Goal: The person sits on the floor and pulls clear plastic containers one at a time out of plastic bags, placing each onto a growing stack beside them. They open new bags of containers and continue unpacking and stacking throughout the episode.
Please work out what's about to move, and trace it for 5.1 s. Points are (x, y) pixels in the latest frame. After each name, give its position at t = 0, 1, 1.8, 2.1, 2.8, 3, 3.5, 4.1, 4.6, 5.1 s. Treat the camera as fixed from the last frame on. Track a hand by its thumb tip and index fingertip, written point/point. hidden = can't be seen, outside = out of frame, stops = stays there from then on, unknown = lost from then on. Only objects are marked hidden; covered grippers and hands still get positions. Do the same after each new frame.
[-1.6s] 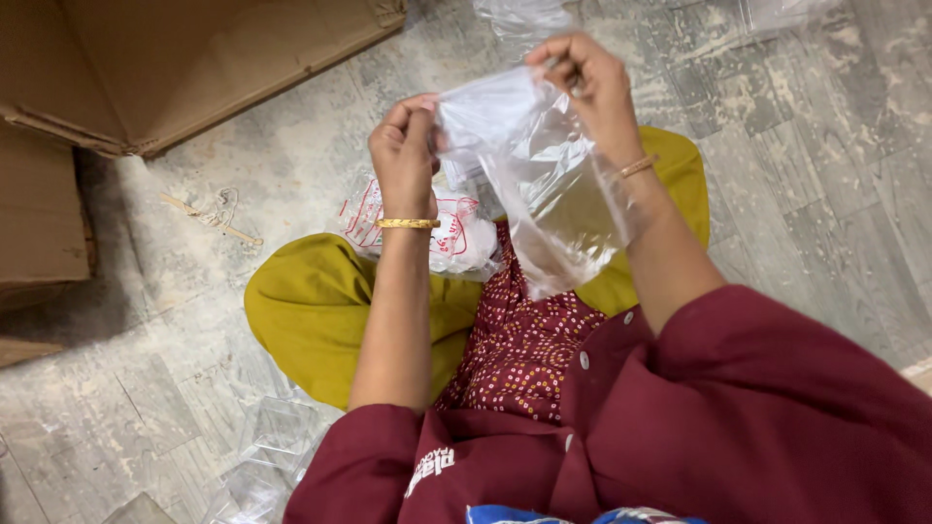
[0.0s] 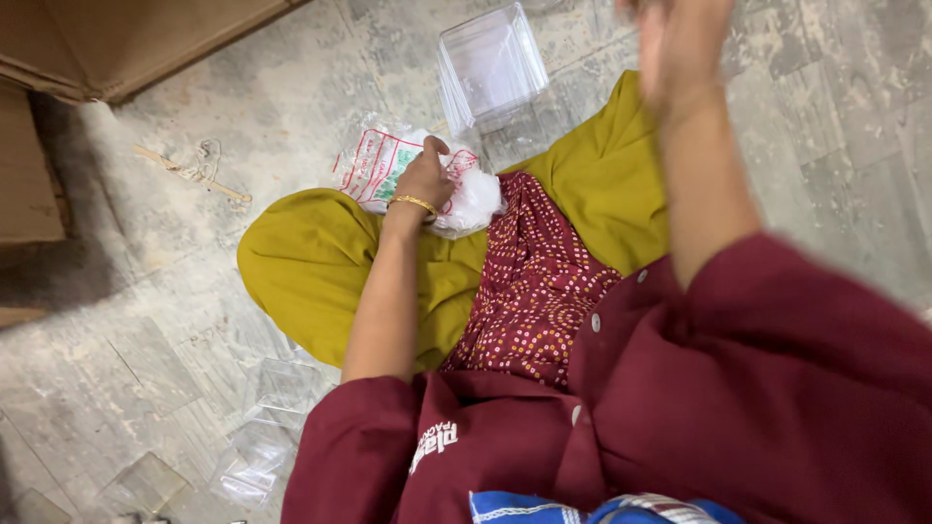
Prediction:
printed packet of plastic bags: (408, 175) (404, 175) (404, 174) (402, 174) (367, 164) stops
clear plastic bag: hidden hidden (469, 183) (504, 168) (488, 162) (485, 188) (509, 199) (498, 229) (496, 192) (503, 57)
clear plastic bag: hidden hidden hidden hidden hidden hidden (444, 261) (452, 251) (461, 242) (459, 168)
left hand: (445, 182)/(440, 152) (435, 180)/(449, 165) (442, 185)/(451, 159) (435, 193)/(452, 173) (463, 154)/(473, 139) (470, 155)/(477, 139) (440, 172)/(448, 160) (465, 129)/(466, 117) (421, 112)/(426, 144) (439, 42)/(418, 59)

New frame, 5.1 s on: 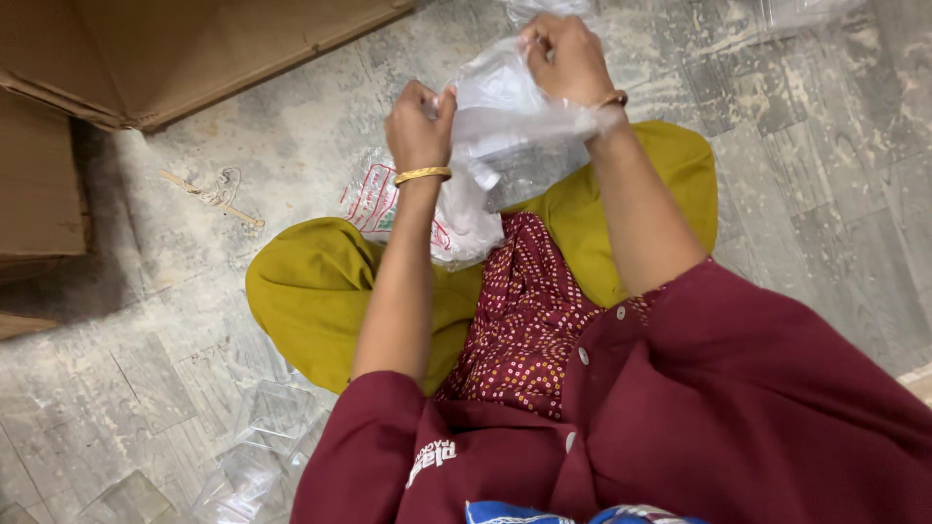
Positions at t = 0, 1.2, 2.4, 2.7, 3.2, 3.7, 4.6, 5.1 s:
clear plastic bag: (510, 105) (478, 83) (529, 35) (549, 17) stops
clear plastic container: hidden (496, 122) (529, 29) outside stops
clear plastic bag: (463, 204) (470, 209) (493, 206) (492, 208) (490, 190) (487, 184) (486, 136) (495, 153)
left hand: (450, 89)/(430, 103) (447, 120)/(444, 122) (427, 112)/(447, 109) (429, 120)/(454, 118) (461, 171)/(474, 176) (433, 147)/(445, 151) (444, 91)/(431, 98) (454, 110)/(461, 98)
right hand: (526, 53)/(527, 43) (542, 99)/(535, 92) unknown

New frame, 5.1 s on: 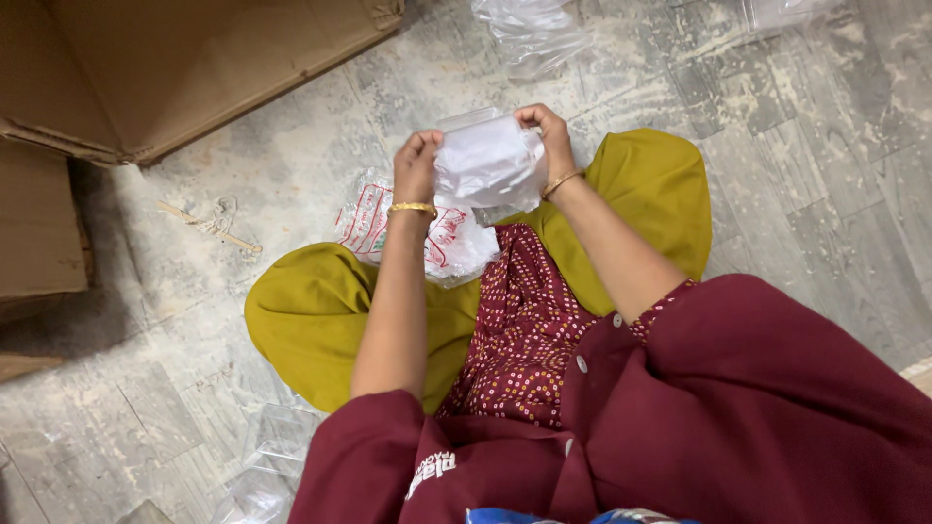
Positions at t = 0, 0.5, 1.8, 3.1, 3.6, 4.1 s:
tall stack of clear containers: hidden hidden outside outside outside (783, 13)
clear plastic bag: (488, 164) (477, 216) hidden outside stops
clear plastic container: (481, 146) (476, 157) hidden outside stops
clear plastic container: hidden hidden (481, 164) (465, 169) (461, 179) (454, 175)
left hand: (444, 126)/(450, 114) (458, 115)/(446, 93) (495, 205)/(499, 134) (486, 162)/(448, 120) (481, 177)/(439, 127) (469, 170)/(430, 124)
right hand: (507, 106)/(503, 102) (502, 149)/(479, 166) unknown

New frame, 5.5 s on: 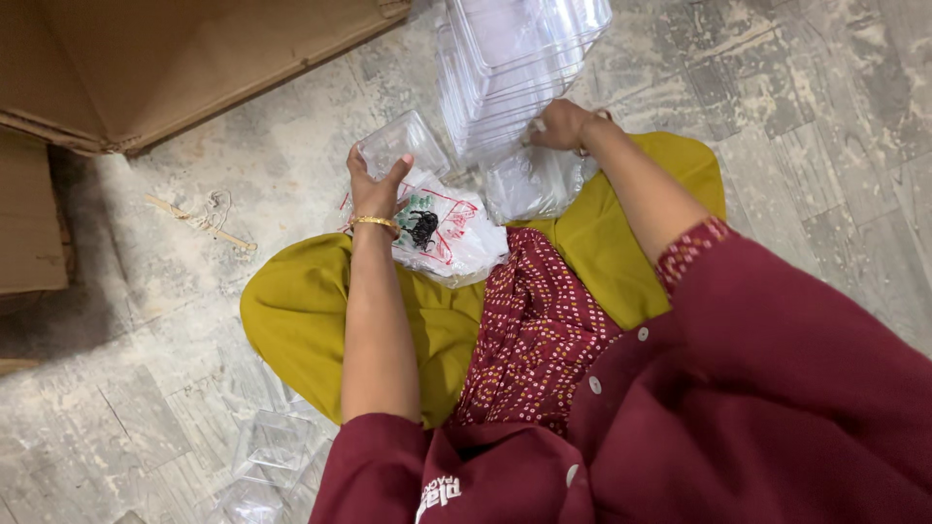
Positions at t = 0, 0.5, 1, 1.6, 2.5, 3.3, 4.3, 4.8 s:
printed packet of plastic bags: (430, 227) (430, 227) (430, 227) (430, 227) (430, 227) (377, 196) (356, 186) (358, 183)
clear plastic container: (400, 151) (407, 159) (407, 169) (474, 229) (533, 186) (519, 180) stops
clear plastic container: (527, 182) (545, 149) hidden hidden hidden hidden hidden hidden
left hand: (418, 141)/(357, 121) (420, 138)/(355, 113) (420, 136)/(347, 111) (458, 212)/(419, 179) (497, 177)/(456, 164) (418, 196)/(409, 163) (406, 184)/(413, 160) (418, 192)/(418, 160)
right hand: (508, 155)/(507, 129) (547, 163)/(550, 103) unknown

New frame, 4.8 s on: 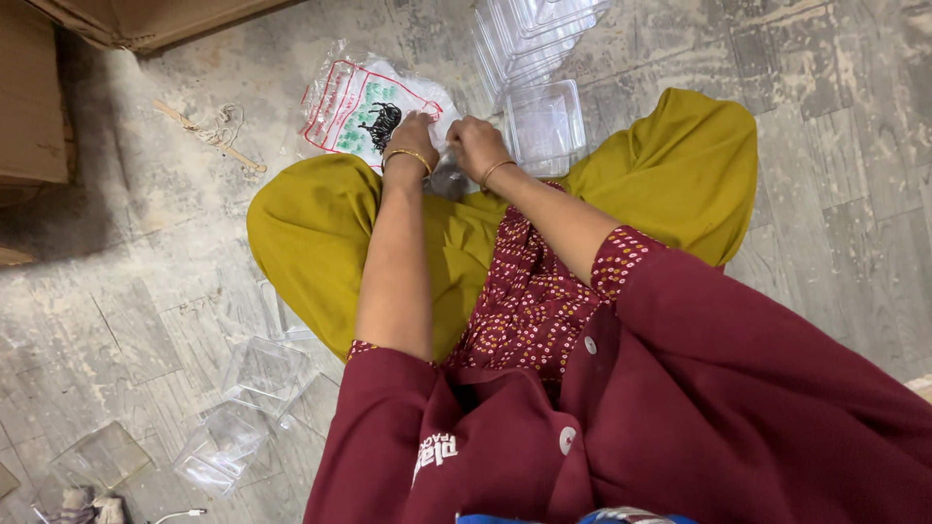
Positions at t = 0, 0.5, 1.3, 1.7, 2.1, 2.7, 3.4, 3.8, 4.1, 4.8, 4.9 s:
printed packet of plastic bags: (376, 116) (371, 113) (372, 115) (365, 110) (348, 110) (359, 117) stops
clear plastic bag: hidden hidden hidden (445, 132) (463, 129) (504, 181) (493, 223) (497, 214) (498, 216) (537, 133) (529, 135)
left hand: (434, 141)/(437, 108) (436, 146)/(430, 103) (453, 146)/(428, 103) (434, 139)/(416, 100) (411, 120)/(400, 92) (461, 151)/(475, 154) (483, 163)/(487, 161) (491, 146)/(482, 148) (491, 146)/(494, 155) (487, 91)/(473, 96) (486, 95)/(477, 97)
right hand: (439, 130)/(436, 130) (442, 115)/(436, 121) (436, 129)/(426, 113) (443, 130)/(442, 121) (501, 146)/(502, 142) (510, 258)/(508, 241) (534, 171)/(531, 165) (537, 158)/(532, 155) (541, 146)/(530, 144) (577, 77)/(565, 66) (573, 85)/(561, 74)

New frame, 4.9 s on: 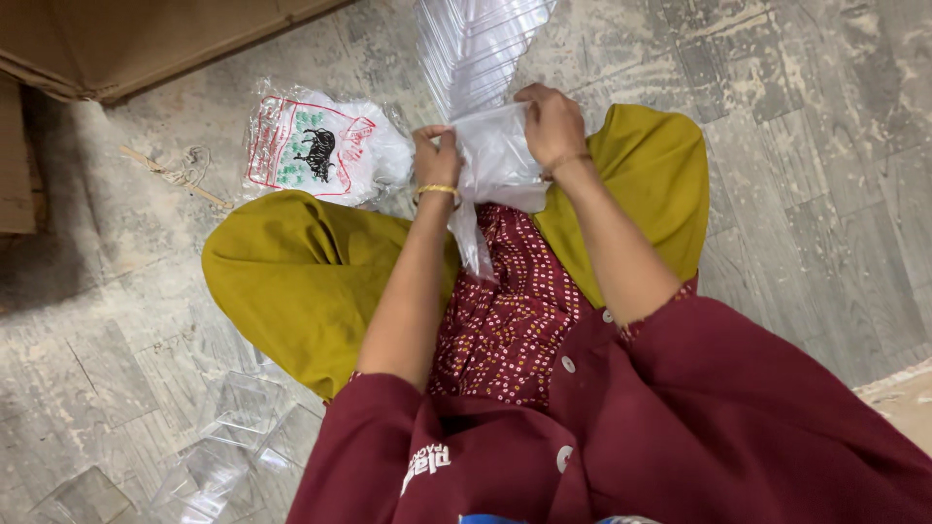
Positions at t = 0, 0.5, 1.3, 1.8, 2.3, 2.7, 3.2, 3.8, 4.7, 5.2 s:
clear plastic container: (492, 148) (491, 162) (612, 61) hidden hidden hidden hidden hidden hidden hidden
clear plastic bag: (498, 153) (493, 166) (610, 70) hidden hidden hidden hidden hidden hidden hidden
clear plastic bag: (472, 240) (457, 252) (476, 237) (483, 224) (486, 206) (487, 210) (492, 186) (484, 207) (606, 10) outside
clear plastic container: hidden hidden (494, 154) (494, 154) (494, 154) (494, 154) (494, 154) (490, 194) outside hidden
clear plastic bag: hidden hidden hidden hidden hidden hidden hidden (459, 296) (473, 235) (502, 189)
left hand: (453, 118)/(444, 120) (452, 134)/(446, 137) (477, 169)/(482, 160) (485, 161)/(501, 160) (486, 163)/(491, 154) (445, 153)/(465, 168) (457, 142)/(450, 147) (485, 209)/(497, 212) (466, 172)/(481, 173) (491, 131)/(513, 147)
right hand: (536, 103)/(524, 93) (516, 129)/(521, 125) (645, 30)/(657, 50) (549, 112)/(542, 120) (520, 166)/(515, 162) (547, 156)/(538, 172) (520, 135)/(508, 122) (548, 171)/(542, 161) outside/(622, 5) (522, 174)/(511, 164)

